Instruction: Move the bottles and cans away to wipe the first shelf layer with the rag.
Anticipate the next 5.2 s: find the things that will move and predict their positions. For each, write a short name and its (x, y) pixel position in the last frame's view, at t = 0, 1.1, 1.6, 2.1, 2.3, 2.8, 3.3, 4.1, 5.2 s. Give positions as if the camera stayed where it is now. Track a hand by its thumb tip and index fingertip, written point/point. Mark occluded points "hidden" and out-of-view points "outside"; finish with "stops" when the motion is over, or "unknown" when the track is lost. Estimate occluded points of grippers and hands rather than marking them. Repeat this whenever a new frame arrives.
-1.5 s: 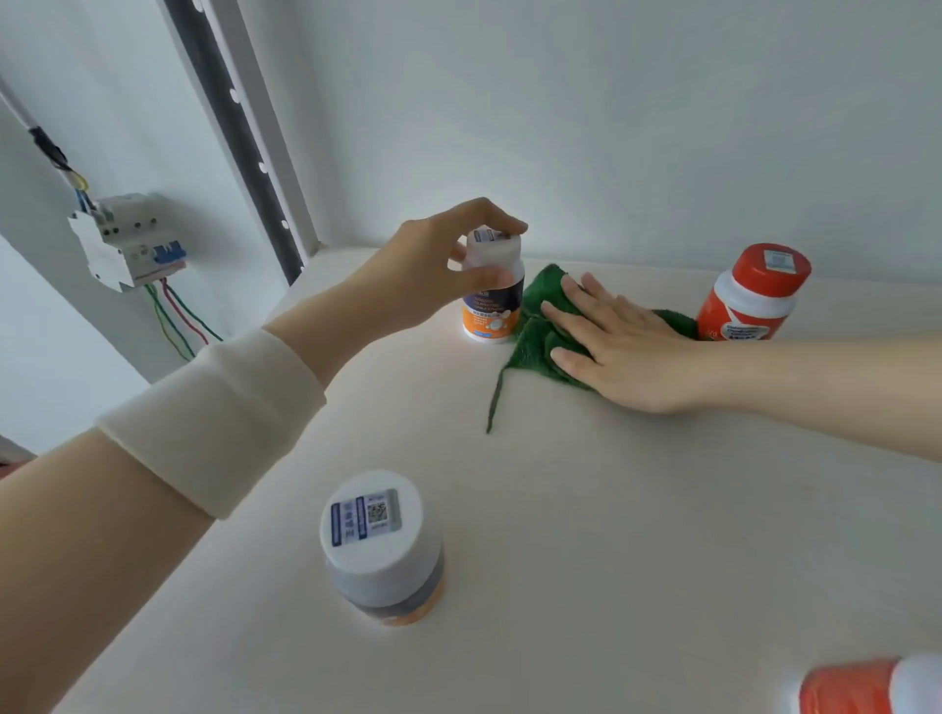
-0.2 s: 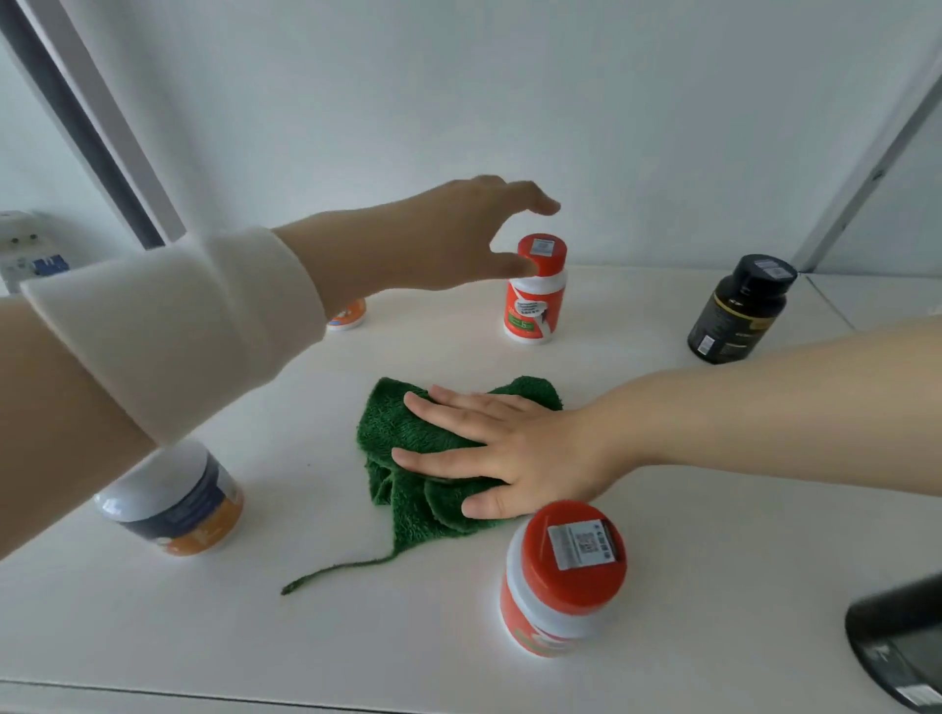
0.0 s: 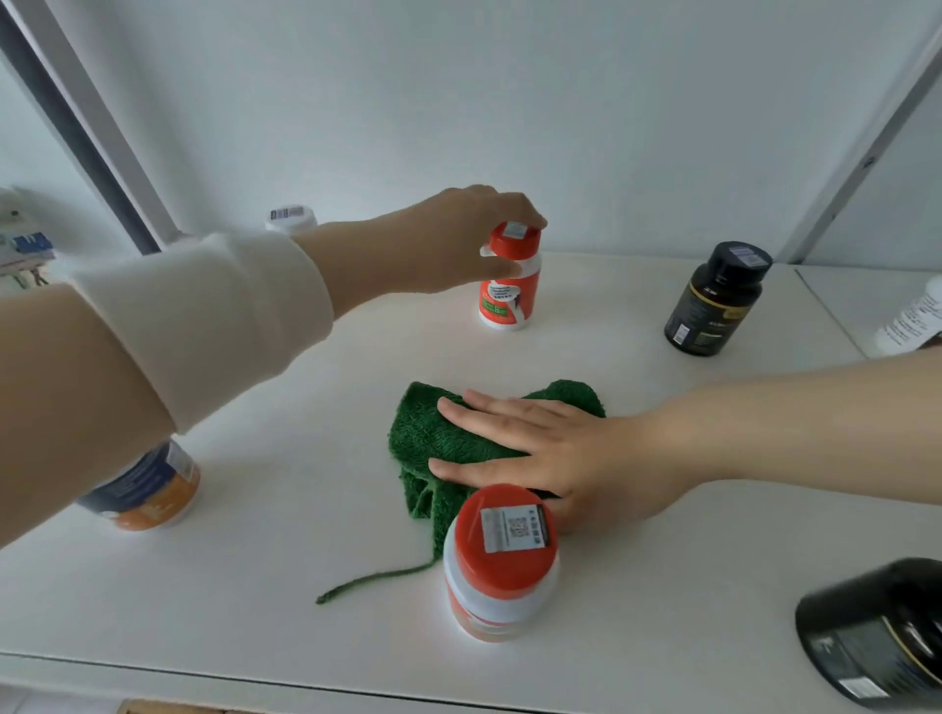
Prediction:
green rag: (464, 446) (570, 361) (610, 470) (695, 500) (765, 469) (860, 488) (755, 301) (768, 386) (844, 435)
left hand: (519, 263)/(542, 220) (503, 244)/(519, 214) (586, 219)/(586, 170) (745, 281)/(772, 248) (743, 272)/(757, 245) (746, 268)/(751, 240) (743, 269)/(756, 241) (753, 274)/(761, 233) outside
right hand: (506, 519)/(428, 456) (538, 370)/(531, 317) (624, 520)/(550, 441) (742, 556)/(643, 491) (798, 506)/(710, 445) (890, 555)/(811, 474) (725, 317)/(710, 278) (768, 409)/(730, 348) (824, 452)/(799, 390)

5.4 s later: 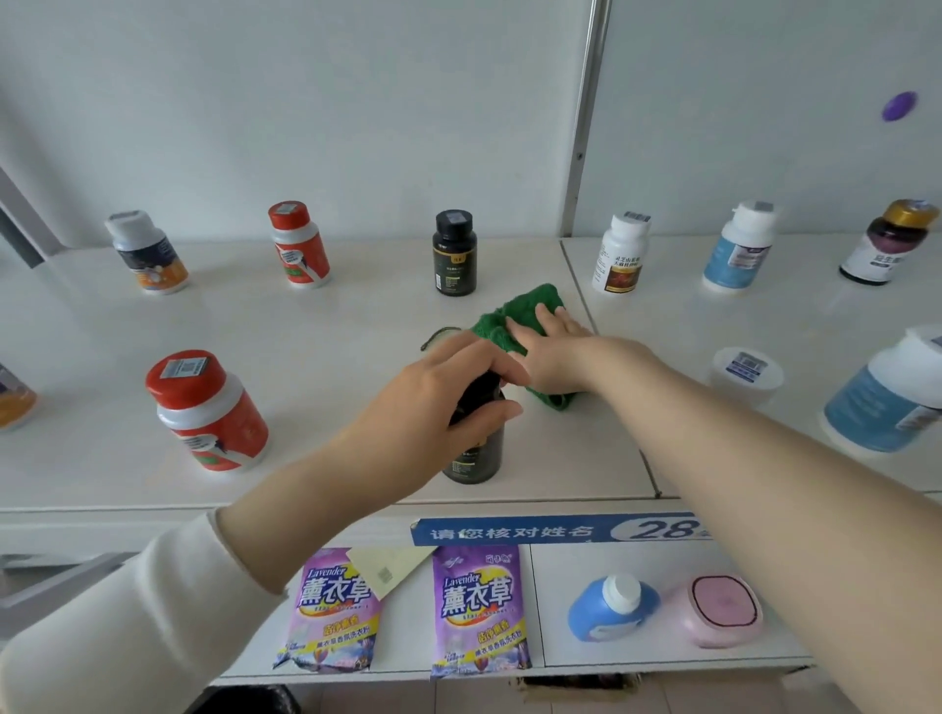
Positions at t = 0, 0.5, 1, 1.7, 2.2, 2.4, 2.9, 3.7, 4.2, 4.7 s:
green rag: (530, 336) (553, 416) (539, 369) (576, 344) (557, 289) (554, 304) (596, 297) (675, 360) (678, 347) (719, 340)
white bottle with brown and gold label: (623, 253) (623, 253) (623, 253) (621, 252) (598, 200) (591, 192) (588, 218) (593, 259) (603, 253) (608, 275)
left hand: (524, 405)/(526, 379) (625, 180)/(618, 172) (631, 227)/(647, 189) (636, 236)/(642, 212) (612, 179)/(612, 154) (606, 172)/(605, 147) (606, 198)/(604, 172) (614, 240)/(615, 213) (624, 231)/(621, 208) (758, 198)/(767, 149)
right hand: (506, 352)/(504, 315) (536, 412)/(507, 370) (542, 373)/(496, 342) (568, 357)/(525, 321) (546, 293)/(522, 266) (543, 319)/(510, 288) (582, 290)/(564, 259) (679, 393)/(623, 337) (671, 370)/(627, 320) (722, 364)/(666, 321)

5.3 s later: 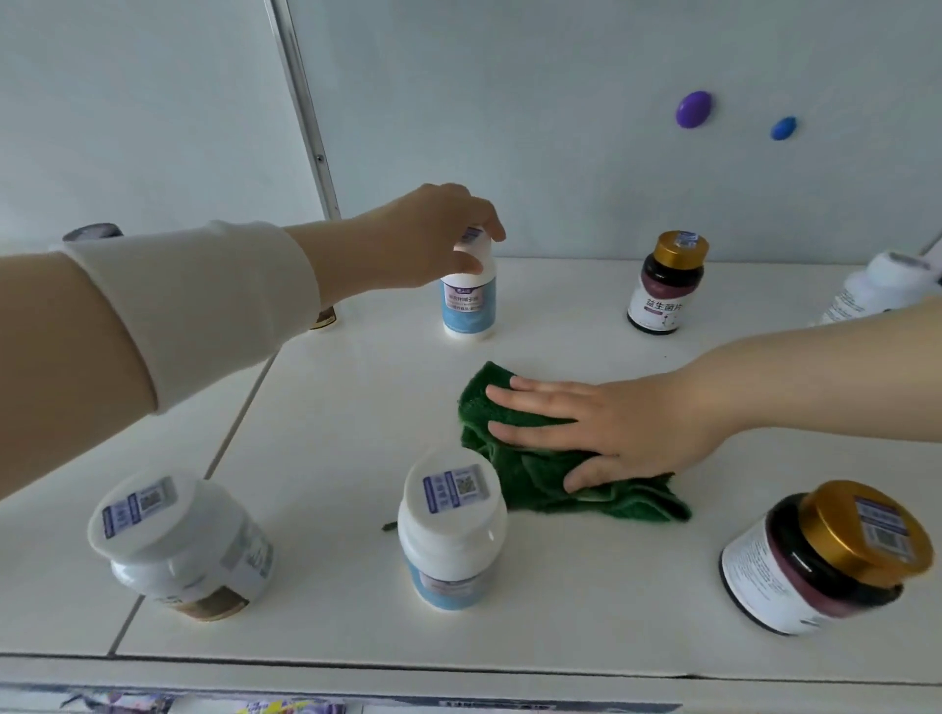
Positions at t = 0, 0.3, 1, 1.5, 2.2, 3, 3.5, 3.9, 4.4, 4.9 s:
green rag: (548, 449) (546, 330) (562, 318) (654, 443) (704, 450) (761, 441) (696, 348) (749, 385) (796, 445) (862, 448)
white bottle with light blue label: (468, 286) (451, 255) (471, 291) (482, 297) stops
dark bottle with gold cap: (667, 283) (667, 283) (667, 283) (667, 283) (674, 286) (634, 235) (650, 264) (664, 282) (709, 285) (709, 285)
left hand: (473, 256)/(499, 232) (460, 214)/(479, 186) (478, 256)/(510, 234) (503, 251)/(515, 223) (702, 261)/(694, 225) (654, 206)/(643, 174) (668, 237)/(662, 202) (681, 261)/(674, 227) (703, 257)/(681, 197) outside
right hand: (555, 474)/(488, 408) (520, 339)/(512, 295) (531, 325)/(529, 282) (673, 487)/(599, 416) (712, 505)/(629, 423) (767, 493)/(686, 422) (667, 365)/(636, 311) (723, 403)/(682, 338) (777, 482)/(707, 407) (869, 482)/(789, 418)

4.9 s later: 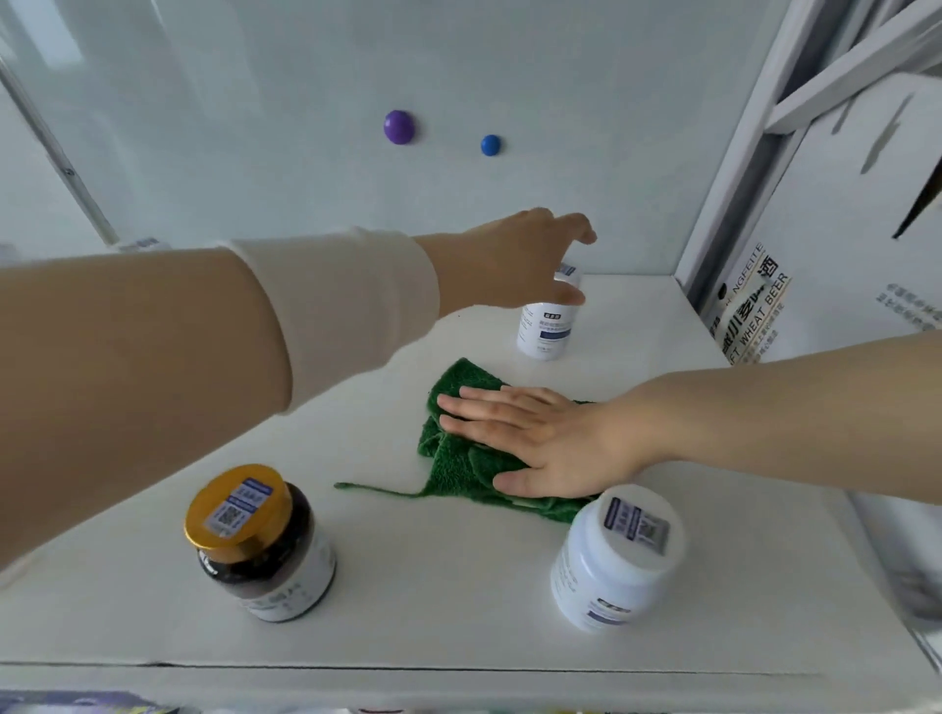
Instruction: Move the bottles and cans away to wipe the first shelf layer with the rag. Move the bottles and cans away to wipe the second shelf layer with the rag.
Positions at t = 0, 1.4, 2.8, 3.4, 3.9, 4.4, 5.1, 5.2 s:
green rag: (493, 445) (615, 379) (668, 365) (694, 480) (685, 681) (559, 603) (666, 344) (660, 329)
white bottle with navy stripe: (549, 315) (530, 262) (577, 314) stops
white bottle with navy stripe: (615, 559) (615, 559) (615, 559) (577, 527) (507, 426) (519, 399) (521, 401) (514, 404)
left hand: (584, 288)/(590, 227) (547, 231)/(562, 208) (680, 271)/(683, 247) (715, 600)/(680, 492) (613, 452)/(580, 369) (636, 421)/(593, 335) (618, 410)/(578, 339) (610, 414)/(572, 344)
right hand: (487, 476)/(436, 416) (577, 362)/(583, 319) (649, 343)/(651, 313) (668, 461)/(654, 399) (643, 669)/(582, 558) (508, 573)/(483, 493) (666, 323)/(666, 307) (657, 310)/(659, 294)

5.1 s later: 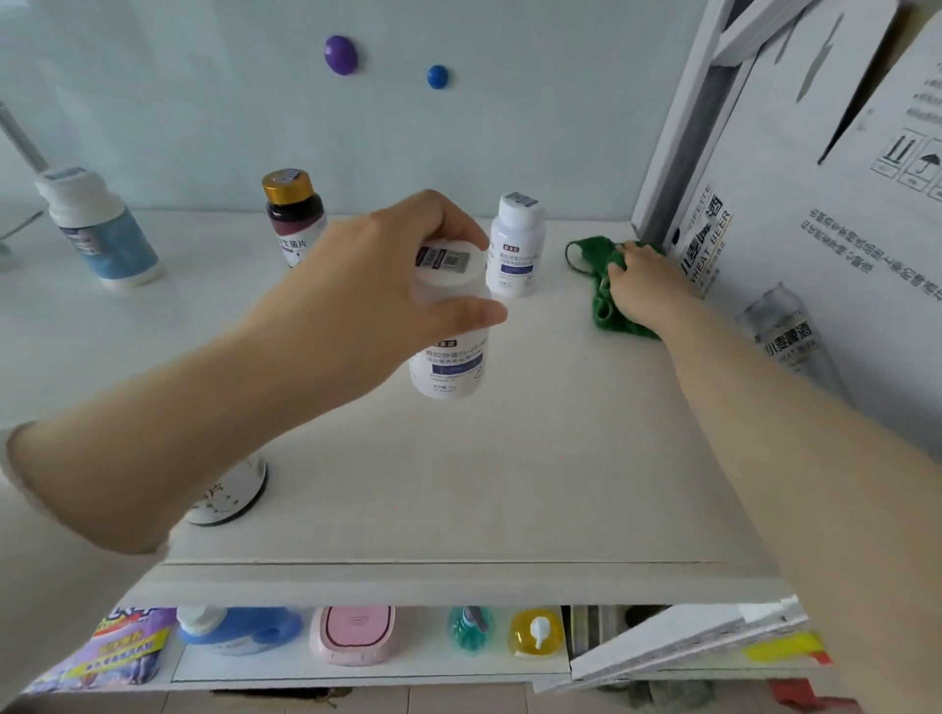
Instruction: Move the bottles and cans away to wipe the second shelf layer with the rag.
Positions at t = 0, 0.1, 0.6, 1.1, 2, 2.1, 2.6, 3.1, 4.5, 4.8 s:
green rag: (615, 286) (611, 272) (525, 473) (647, 417) (635, 581) (677, 534) (654, 511) (663, 412) (682, 470) (430, 560)
white bottle with navy stripe: (449, 324) (442, 327) (433, 326) (450, 358) (453, 390) (465, 405) (496, 404) (477, 393) (418, 392) (397, 381)
left hand: (512, 307)/(491, 251) (507, 313)/(486, 257) (493, 315)/(473, 255) (517, 344)/(496, 285) (509, 377)/(495, 320) (525, 394)/(509, 338) (558, 403)/(535, 327) (520, 378)/(491, 311) (455, 365)/(429, 301) (436, 353)/(408, 278)
right hand: (614, 263)/(617, 249) (606, 251)/(612, 238) (478, 446)/(457, 382) (665, 365)/(649, 359) (598, 509)/(563, 500) (659, 450)/(628, 440) (629, 467)/(604, 414) (658, 369)/(650, 337) (666, 419)/(664, 367) (412, 537)/(395, 492)

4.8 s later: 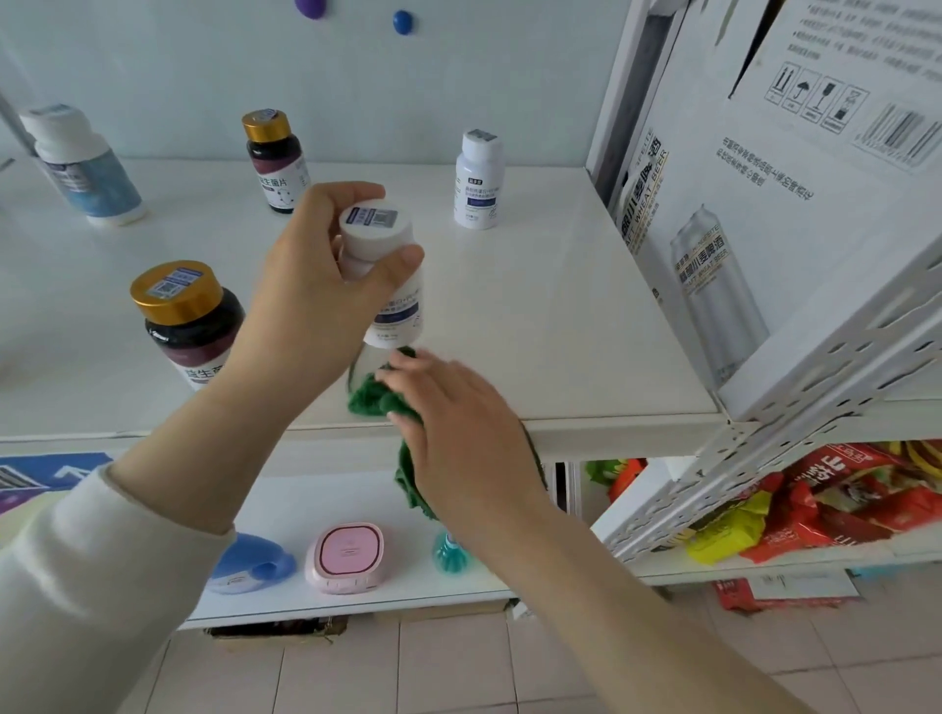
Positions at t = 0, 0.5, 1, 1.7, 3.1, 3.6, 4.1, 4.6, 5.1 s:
green rag: (415, 424) (497, 368) (550, 292) (543, 226) (422, 233) (458, 287) (594, 398) (614, 349) (396, 421)
white bottle with navy stripe: (478, 180) (478, 180) (478, 180) (473, 169) (406, 114) (428, 180) (458, 189) stops
white bottle with navy stripe: (381, 277) (378, 288) (456, 321) (460, 322) (460, 322) (460, 322) (460, 322) (458, 330) (333, 212)
left hand: (413, 241)/(387, 182) (410, 256)/(384, 201) (496, 308)/(483, 251) (497, 140)/(497, 125) (438, 82)/(440, 62) (459, 160)/(464, 141) (509, 160)/(510, 126) (517, 322)/(524, 273) (370, 165)/(365, 109)
right hand: (400, 402)/(383, 377) (484, 316)/(471, 278) (544, 257)/(551, 228) (541, 192)/(543, 174) (401, 216)/(382, 193) (454, 296)/(423, 281) (580, 377)/(541, 370) (612, 311)/(599, 273) (366, 398)/(319, 357)

